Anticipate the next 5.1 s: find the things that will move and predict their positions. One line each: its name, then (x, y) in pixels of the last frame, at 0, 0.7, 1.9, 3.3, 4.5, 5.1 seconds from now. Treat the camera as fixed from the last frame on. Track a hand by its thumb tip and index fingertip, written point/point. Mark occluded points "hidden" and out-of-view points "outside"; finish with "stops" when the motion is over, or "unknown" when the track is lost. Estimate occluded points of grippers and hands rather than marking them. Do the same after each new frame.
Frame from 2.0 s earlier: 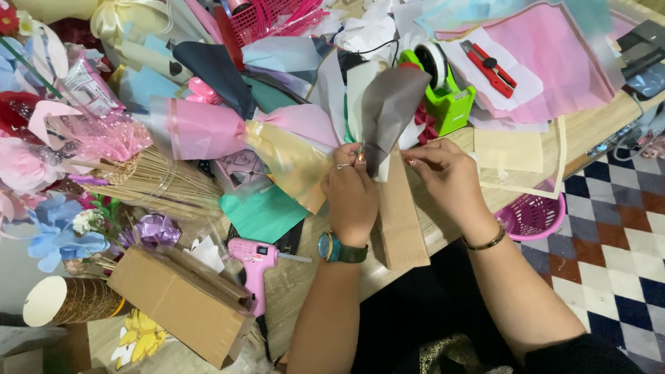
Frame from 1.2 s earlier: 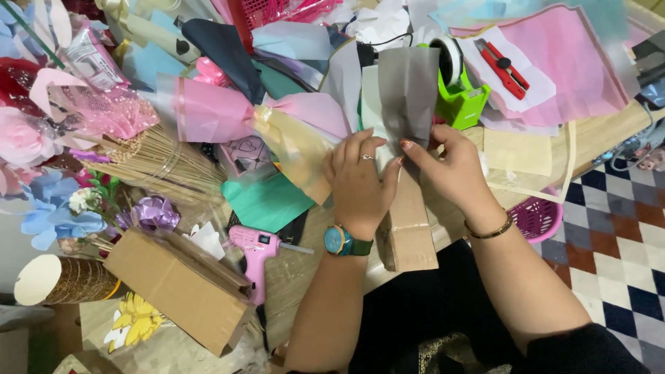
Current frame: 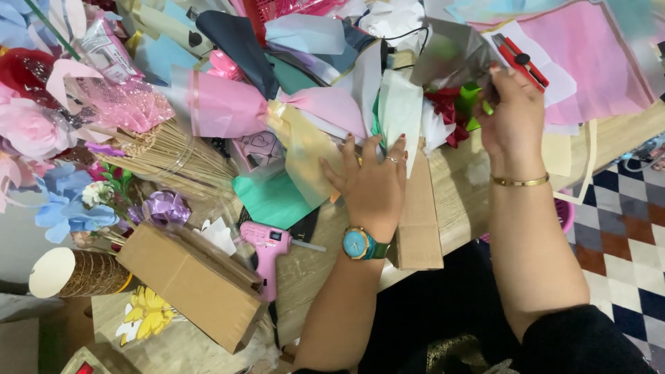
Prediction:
gray translucent wrapping sheet: (453, 57) (492, 42) (476, 94) (501, 24) (521, 170) (567, 195)
rose bouquet with cardboard base: (407, 156) (413, 153) (416, 155) (425, 150) (407, 141) (407, 141)
left hand: (403, 156)/(406, 145) (407, 152)/(410, 142) (426, 100)/(396, 53) (402, 84)/(409, 63) (520, 143)/(504, 97) (570, 262)/(535, 230)
right hand: (495, 70)/(493, 83) (538, 55)/(537, 65) (470, 159)/(495, 84) (451, 54)/(450, 78) (512, 133)/(506, 118) (513, 223)/(514, 217)

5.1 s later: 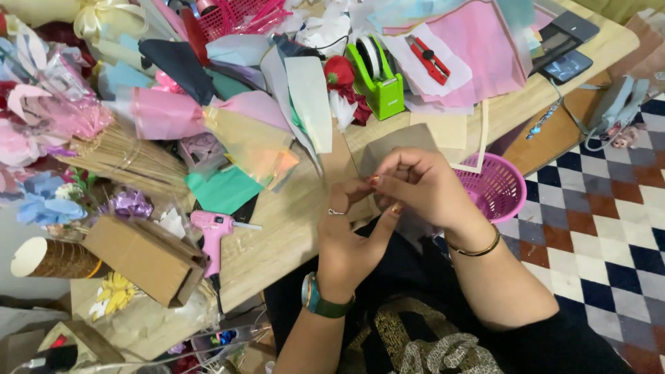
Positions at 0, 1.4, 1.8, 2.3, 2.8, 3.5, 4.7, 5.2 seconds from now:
gray translucent wrapping sheet: (400, 156) (379, 203) (374, 201) (370, 177) (346, 180) (373, 218) (327, 170) (324, 175)
left hand: (398, 205)/(372, 183) (330, 193)/(332, 185) (327, 189)/(327, 184) (323, 192)/(317, 194) (306, 214)/(315, 191) (348, 229)/(338, 209) (333, 225)/(302, 191) (312, 227)/(283, 191)
right hand: (374, 184)/(374, 179) (421, 124)/(420, 114) (409, 160)/(405, 153) (360, 238)/(358, 208) (331, 236)/(328, 233) (413, 154)/(413, 150) (367, 207)/(373, 207) (384, 192)/(391, 185)

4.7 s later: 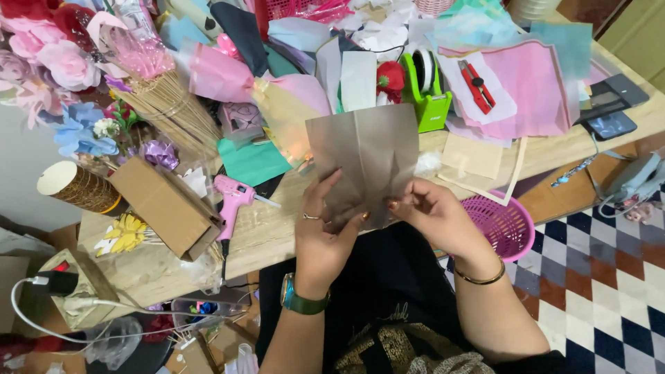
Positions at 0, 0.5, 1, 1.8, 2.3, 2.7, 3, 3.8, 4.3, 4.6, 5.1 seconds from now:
gray translucent wrapping sheet: (364, 161) (358, 166) (383, 173) (524, 13) (500, 57) (497, 84) (499, 92) stops
rose bouquet with cardboard base: (362, 93) (362, 93) (362, 93) (362, 93) (362, 93) (362, 93) (362, 93) (362, 93) (367, 129) stops
red utility knife: (477, 85) (477, 85) (477, 85) (477, 85) (524, 63) (572, 40) (534, 47) (504, 86) (494, 93) stops
white paper sheet: (480, 89) (480, 89) (480, 89) (480, 89) (490, 98) (451, 74) stops
left hand: (361, 214)/(340, 173) (337, 212)/(318, 170) (372, 210)/(357, 159) (509, 49)/(492, 17) (484, 84)/(474, 52) (463, 107)/(462, 86) (471, 99)/(467, 74) (430, 75)/(431, 45) (376, 161)/(342, 142) (367, 153)/(345, 143) (364, 157)/(347, 152)
right hand: (394, 206)/(399, 207) (413, 196)/(422, 191) (427, 201)/(417, 171) (492, 103)/(498, 93) (521, 93)/(514, 99) (606, 58)/(603, 51) (569, 70)/(567, 63) (502, 106)/(511, 93) (376, 141)/(384, 115) (410, 121)/(405, 118) (411, 123)/(405, 127)

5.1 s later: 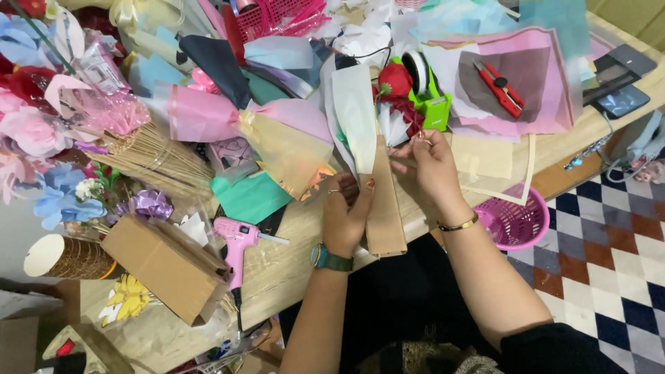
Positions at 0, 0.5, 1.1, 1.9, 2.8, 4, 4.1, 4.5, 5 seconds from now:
rose bouquet with cardboard base: (372, 151) (374, 152) (375, 154) (376, 135) (381, 141) stops
left hand: (375, 182)/(355, 176) (372, 180)/(353, 177) (370, 187)/(355, 179) (382, 131)/(365, 142) (378, 144)/(367, 163) (379, 144)/(370, 161) stops
right hand: (419, 136)/(412, 140) (393, 162)/(391, 151) (398, 159)/(400, 156) (398, 138)/(397, 134) (395, 153)/(399, 142) (395, 146)/(401, 135) (396, 145)/(401, 133) (398, 139)/(397, 137) (414, 136)/(413, 141)

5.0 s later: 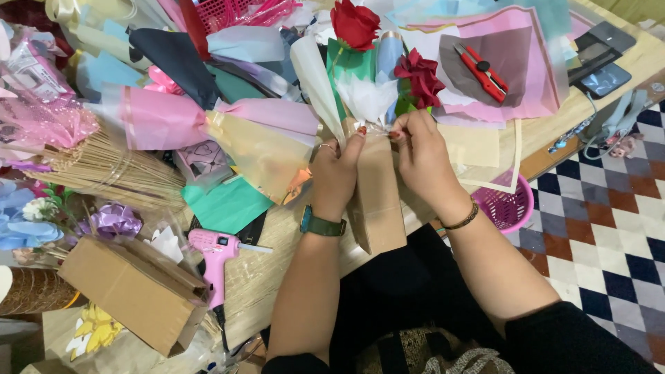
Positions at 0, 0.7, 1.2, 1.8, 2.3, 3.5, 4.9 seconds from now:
left hand: (360, 137)/(353, 151) (359, 136)/(353, 154) (354, 134)/(354, 151) (363, 127)/(351, 152) (390, 134)/(342, 135) (356, 137)/(351, 141) (365, 139)/(357, 141)
right hand: (398, 126)/(398, 132) (418, 131)/(412, 133) (421, 126)/(419, 128) (420, 121)/(413, 125) (424, 116)/(418, 120) (396, 155)/(391, 138) (509, 113)/(504, 115)

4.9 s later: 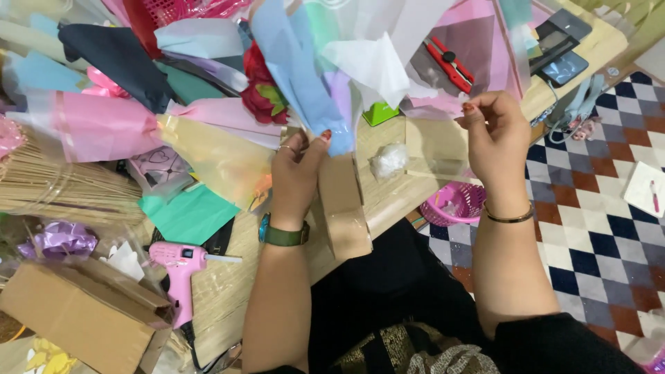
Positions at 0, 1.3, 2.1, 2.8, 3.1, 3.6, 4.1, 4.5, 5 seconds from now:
rose bouquet with cardboard base: (335, 135) (341, 134) (332, 125) (326, 128) (323, 129) (316, 128) (309, 129) (310, 135) (306, 129)
left hand: (331, 135)/(324, 137) (331, 136)/(320, 132) (337, 135)/(312, 138) (329, 158)/(324, 155) (325, 156)/(319, 154) (331, 164)/(319, 158) (333, 168)/(323, 163) (331, 160)/(313, 148) (321, 151)/(318, 158)
right hand: (474, 103)/(470, 105) (415, 146)/(413, 136) (349, 164)/(361, 126) (342, 167)/(350, 137) (340, 169)/(349, 144) (340, 173)/(349, 143) (347, 161)/(335, 152) (344, 156)/(322, 146) (336, 176)/(335, 165)

